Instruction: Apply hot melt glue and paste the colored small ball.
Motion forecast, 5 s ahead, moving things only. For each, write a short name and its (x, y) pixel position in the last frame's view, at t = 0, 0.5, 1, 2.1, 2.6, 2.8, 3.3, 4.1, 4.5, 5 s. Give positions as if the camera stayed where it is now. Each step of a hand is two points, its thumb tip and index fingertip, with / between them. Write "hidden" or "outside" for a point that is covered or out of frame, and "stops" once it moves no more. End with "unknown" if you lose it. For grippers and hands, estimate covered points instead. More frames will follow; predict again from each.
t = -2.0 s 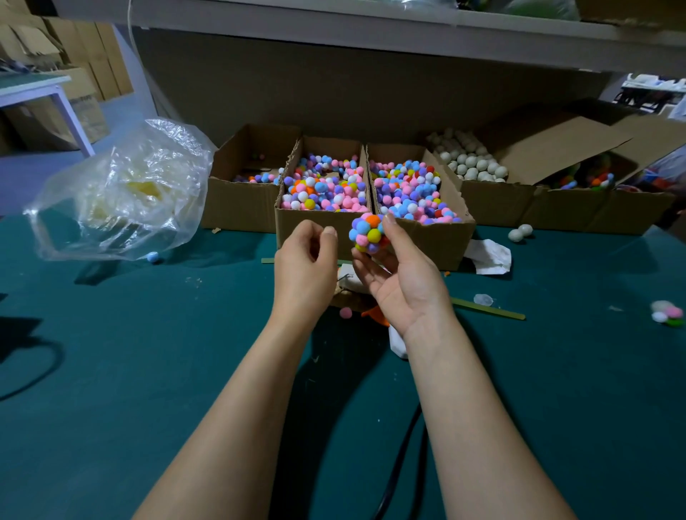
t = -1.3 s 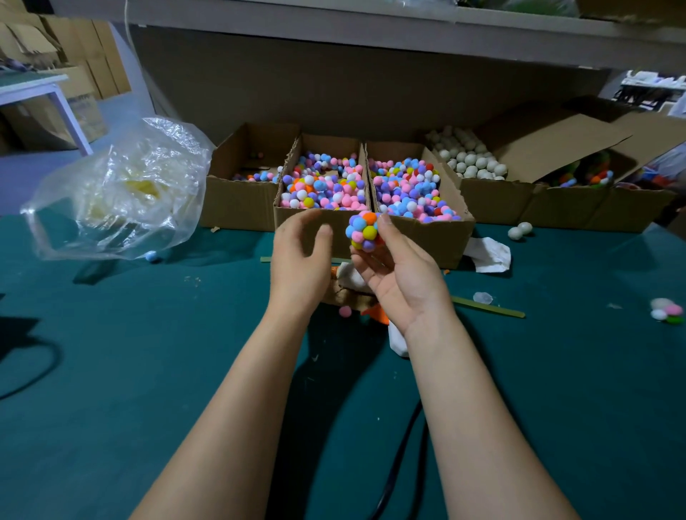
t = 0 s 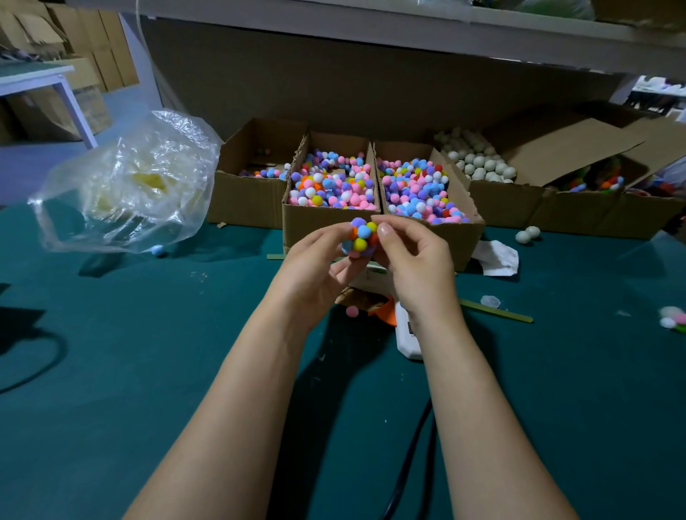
multicolored pom-pom ball: (360, 238) (355, 239) (362, 244) (361, 248) (306, 270) (307, 270) (303, 249) (306, 249) stops
white hot glue gun: (400, 311) (400, 311) (400, 311) (400, 311) (397, 295) (400, 280) (446, 211) (396, 237) (392, 242) (391, 241)
left hand: (354, 228)/(363, 227) (341, 220)/(369, 228) (358, 225)/(365, 226) (366, 238)/(367, 228) (305, 247)/(307, 255) (303, 247)/(302, 256) (294, 232)/(304, 228) (308, 230)/(310, 225) (311, 235)/(311, 226) (312, 235)/(312, 227)
right hand: (379, 223)/(371, 214) (370, 219)/(365, 216) (380, 225)/(374, 225) (379, 226)/(378, 222) (383, 326)/(426, 321) (396, 298)/(420, 313) (425, 234)/(416, 234) (383, 258)/(379, 273) (382, 265)/(377, 276) (382, 261)/(378, 279)

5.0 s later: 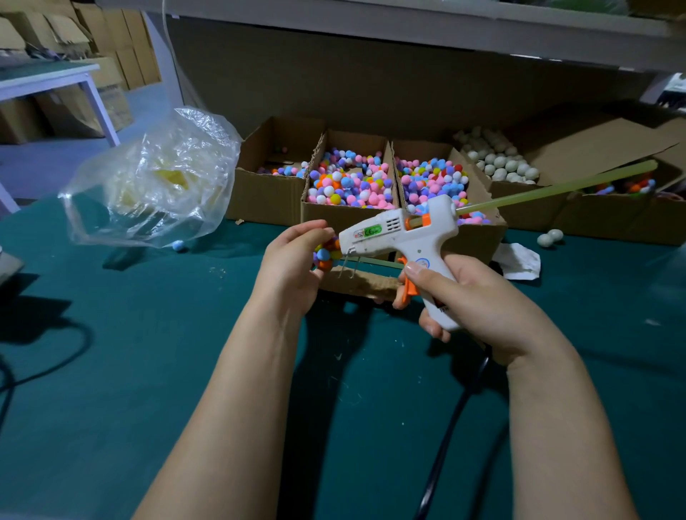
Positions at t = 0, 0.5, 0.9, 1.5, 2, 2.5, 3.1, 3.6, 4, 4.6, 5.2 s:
multicolored pom-pom ball: (326, 252) (326, 252) (324, 250) (311, 239) (340, 222) (343, 203) (356, 212) (346, 211) (342, 211) (341, 211) (336, 214)
white hot glue gun: (415, 241) (418, 241) (425, 234) (419, 276) (414, 289) stops
left hand: (330, 233)/(331, 226) (329, 233)/(329, 226) (328, 229)/(330, 224) (311, 213)/(315, 216) (342, 212)/(335, 192) (335, 194)/(355, 181) (350, 203)/(365, 187) (340, 204)/(350, 187) (336, 203)/(346, 188) (334, 202)/(344, 191) (331, 204)/(340, 195)
right hand: (403, 261)/(397, 280) (405, 259)/(400, 281) (411, 250)/(403, 269) (412, 272)/(407, 302) (417, 273)/(434, 299) (374, 225)/(375, 222) (410, 215)/(394, 247) (398, 234)/(386, 225) (403, 226)/(394, 238) (386, 234)/(379, 227) (433, 237)/(425, 255)

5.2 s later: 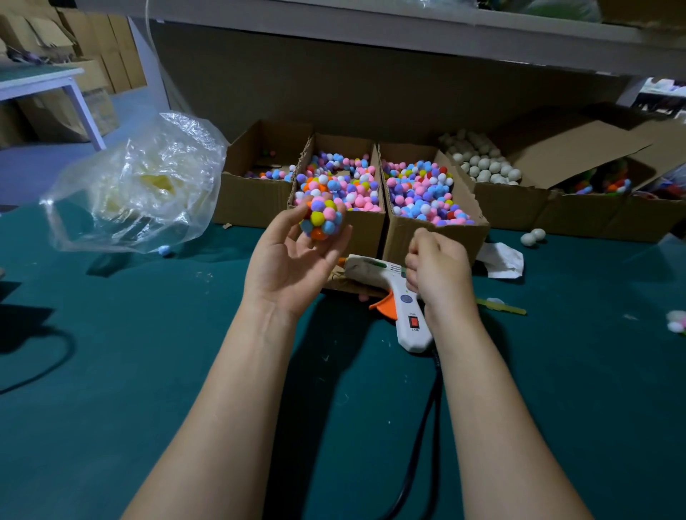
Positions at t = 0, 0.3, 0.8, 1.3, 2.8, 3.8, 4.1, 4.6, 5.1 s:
multicolored pom-pom ball: (322, 217) (332, 222) (350, 233) (353, 236) (414, 225) (429, 227) (425, 229) (420, 230) (417, 230)
left hand: (315, 207)/(326, 199) (328, 213)/(334, 202) (356, 224)/(361, 200) (363, 225)/(361, 199) (280, 196)/(290, 201) (248, 233)/(247, 229) (254, 216)/(254, 224) (277, 214)/(280, 222) (268, 224)/(276, 228)
right hand: (418, 238)/(410, 256) (386, 233)/(376, 252) (364, 222)/(364, 222) (364, 224)/(364, 228) (427, 205)/(413, 215) (442, 209)/(421, 219) (439, 211)/(418, 222) (435, 211)/(412, 224) (432, 214)/(409, 227)

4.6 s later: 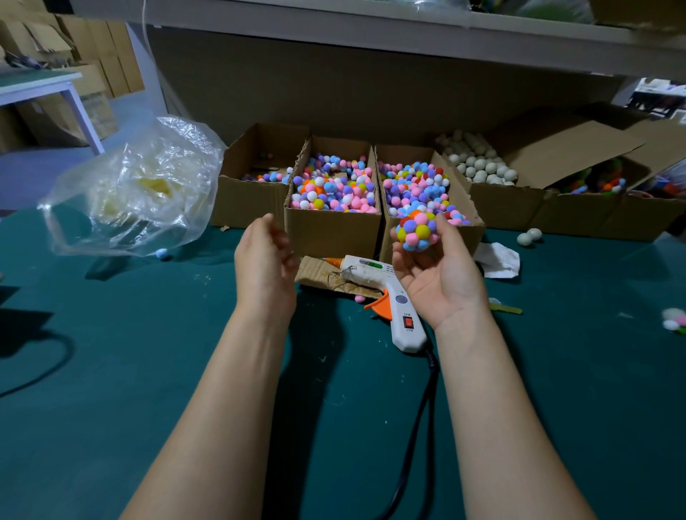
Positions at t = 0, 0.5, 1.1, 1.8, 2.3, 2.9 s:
multicolored pom-pom ball: (416, 231) (412, 231) (409, 233) (406, 234) (404, 234) (400, 233)
left hand: (274, 216)/(276, 224) (265, 226)/(273, 230) (296, 218)/(295, 222) (274, 229)/(284, 232) (262, 209)/(289, 232) (307, 221)/(309, 226)
right hand: (430, 212)/(407, 225) (428, 215)/(405, 228) (424, 213)/(401, 230) (420, 214)/(399, 231) (419, 213)/(396, 230) (411, 212)/(393, 227)

